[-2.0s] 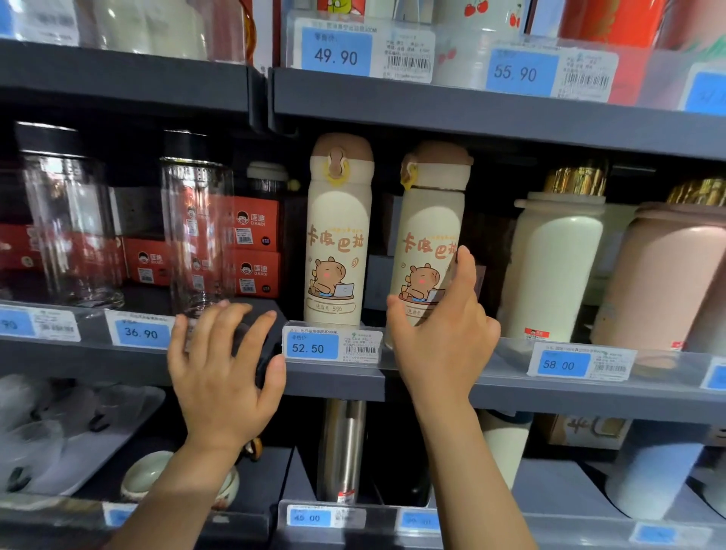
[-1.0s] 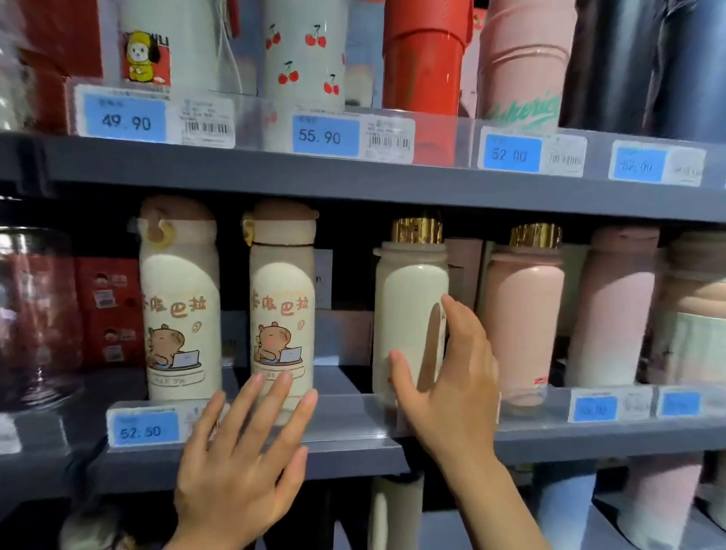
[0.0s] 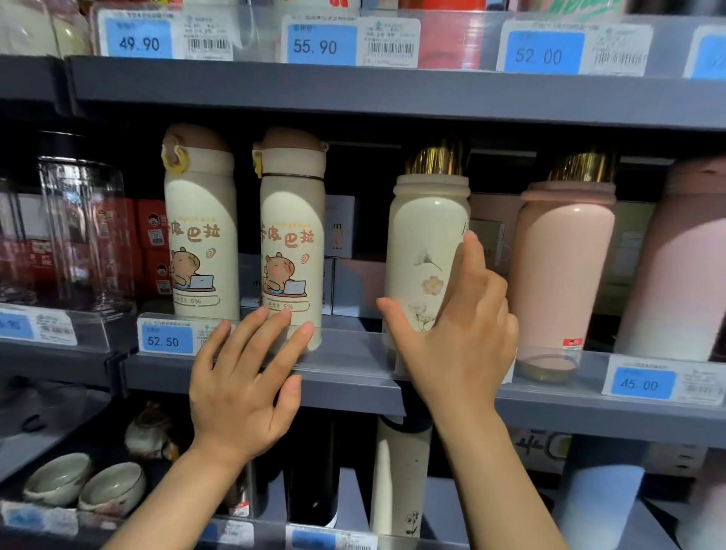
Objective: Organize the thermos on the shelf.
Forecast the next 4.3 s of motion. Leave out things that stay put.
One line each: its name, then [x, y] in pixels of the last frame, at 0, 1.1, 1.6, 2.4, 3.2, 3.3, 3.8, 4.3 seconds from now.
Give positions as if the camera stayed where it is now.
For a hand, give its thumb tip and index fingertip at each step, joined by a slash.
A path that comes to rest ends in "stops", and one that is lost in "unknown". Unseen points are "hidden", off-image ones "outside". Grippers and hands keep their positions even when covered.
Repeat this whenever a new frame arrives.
pink blossom thermos with gold cap: [560, 268] [560, 268] [560, 268] [560, 268] [553, 267] [549, 268] [545, 268] [540, 265]
left hand: [293, 357]/[303, 313] [293, 358]/[301, 315] [296, 356]/[304, 314] [323, 366]/[313, 315] [397, 364]/[388, 314] [396, 364]/[388, 315] [394, 364]/[395, 316] [393, 364]/[394, 317]
right hand: [384, 298]/[473, 238] [391, 297]/[472, 238] [390, 301]/[472, 244] [384, 303]/[471, 244] [524, 308]/[615, 239] [507, 304]/[608, 244] [507, 299]/[606, 253] [495, 297]/[610, 255]

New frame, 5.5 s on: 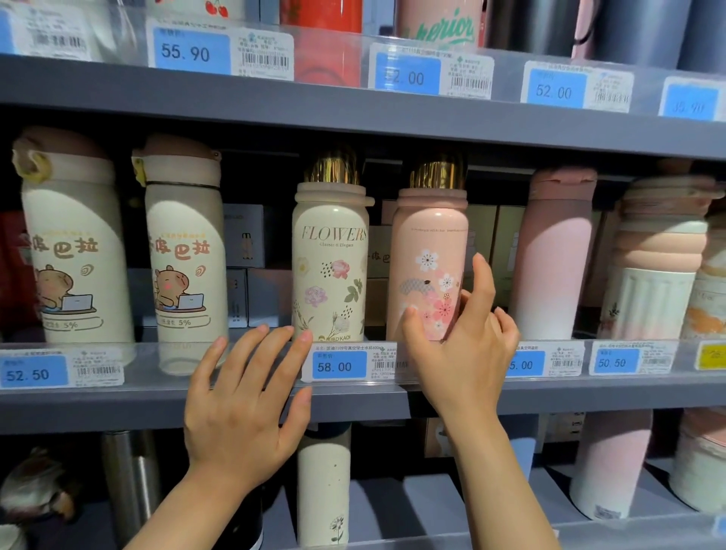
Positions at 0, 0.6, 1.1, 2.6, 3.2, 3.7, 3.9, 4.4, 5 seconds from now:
left hand: [300, 370]/[296, 324] [299, 370]/[297, 325] [301, 371]/[298, 325] [502, 363]/[486, 325] stops
right hand: [412, 307]/[476, 256] [405, 304]/[484, 256] [409, 313]/[475, 263] [542, 300]/[600, 238] [543, 304]/[612, 241] [542, 306]/[609, 242] [529, 301]/[609, 241] [528, 302]/[604, 242] [523, 304]/[594, 247]

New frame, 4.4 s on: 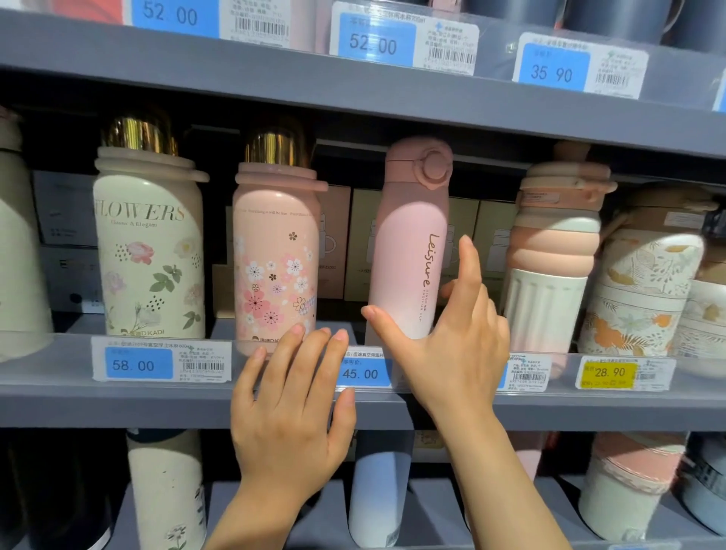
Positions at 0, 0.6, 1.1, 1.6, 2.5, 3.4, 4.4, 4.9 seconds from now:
peach and white ribbed rabbit thermos: [550, 266] [550, 266] [550, 266] [550, 266] [544, 272] [544, 270] [541, 270] [535, 270]
left hand: [339, 373]/[334, 326] [339, 373]/[334, 325] [340, 371]/[334, 324] [338, 373]/[333, 324] [486, 373]/[473, 331] [491, 375]/[482, 330] [492, 374]/[480, 333] [490, 374]/[475, 333]
right hand: [371, 302]/[470, 236] [368, 303]/[464, 242] [369, 305]/[456, 244] [373, 305]/[448, 253] [525, 300]/[608, 234] [518, 299]/[607, 247] [521, 309]/[608, 240] [523, 307]/[602, 244]

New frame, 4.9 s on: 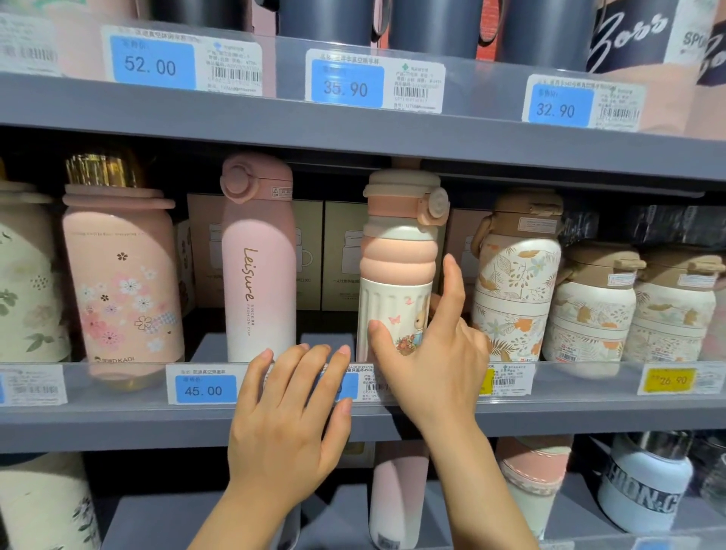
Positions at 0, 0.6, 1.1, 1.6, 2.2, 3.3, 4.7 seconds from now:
left hand: [338, 386]/[334, 344] [338, 386]/[335, 345] [340, 391]/[337, 343] [450, 395]/[457, 344] [467, 393]/[457, 345] [469, 391]/[454, 345] [471, 390]/[450, 351]
right hand: [372, 317]/[449, 252] [353, 316]/[446, 263] [359, 315]/[441, 269] [508, 318]/[579, 267] [481, 320]/[565, 251] [503, 327]/[578, 260] [482, 324]/[566, 254]

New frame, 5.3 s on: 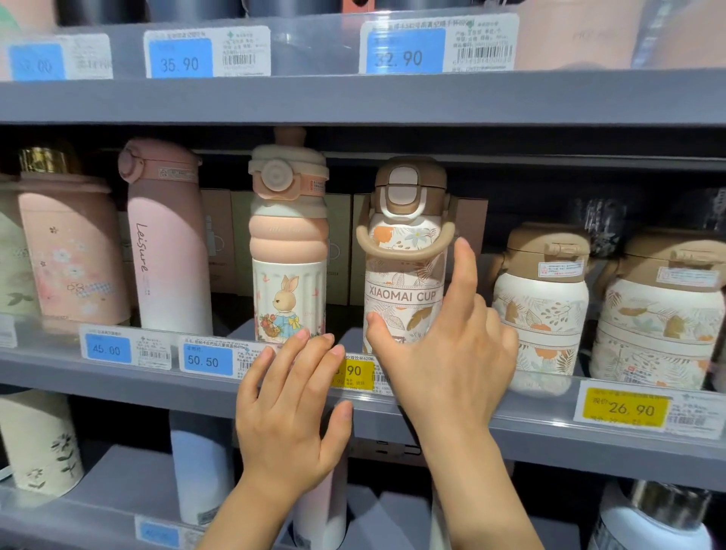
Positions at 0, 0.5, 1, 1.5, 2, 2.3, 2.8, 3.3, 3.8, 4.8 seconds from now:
short leaf-print thermos with brown lid: [540, 310] [540, 310] [531, 311] [533, 311] [532, 313] [532, 317] [523, 313] [516, 313] [521, 307] [525, 307]
left hand: [344, 383]/[336, 338] [342, 384]/[334, 338] [342, 385]/[334, 337] [343, 382]/[334, 337] [342, 383]/[333, 337] [343, 383]/[332, 337] [343, 382]/[334, 336] [343, 382]/[334, 336] [342, 384]/[334, 337] [476, 413]/[469, 347]
right hand: [375, 311]/[469, 245] [495, 313]/[574, 263] [478, 314]/[610, 247] [477, 320]/[614, 253] [485, 332]/[588, 267] [501, 334]/[594, 267] [481, 325]/[585, 251] [482, 319]/[578, 221] [469, 321]/[574, 230] [634, 329]/[721, 264]

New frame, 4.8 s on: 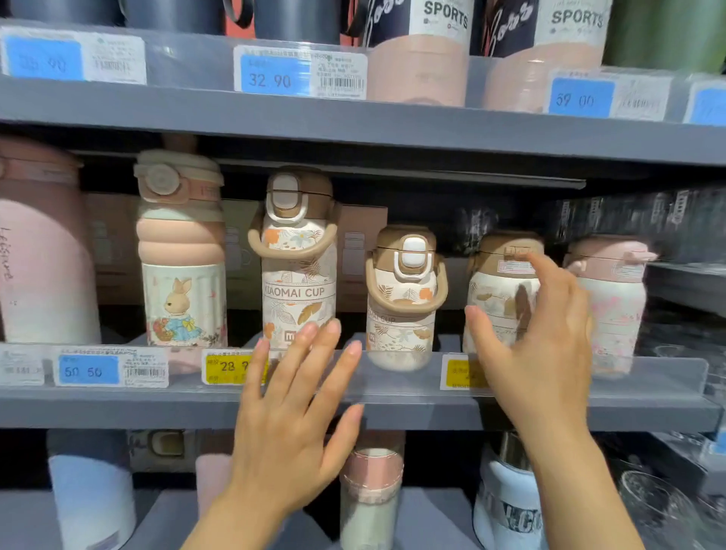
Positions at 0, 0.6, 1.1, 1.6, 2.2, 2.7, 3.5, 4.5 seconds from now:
left hand: [355, 391]/[349, 334] [380, 389]/[378, 338] stops
right hand: [476, 310]/[528, 256] [484, 293]/[519, 228] [472, 308]/[543, 237] [482, 316]/[570, 245] [473, 317]/[574, 255] [479, 319]/[550, 269] [469, 315]/[560, 259] [481, 320]/[544, 277]

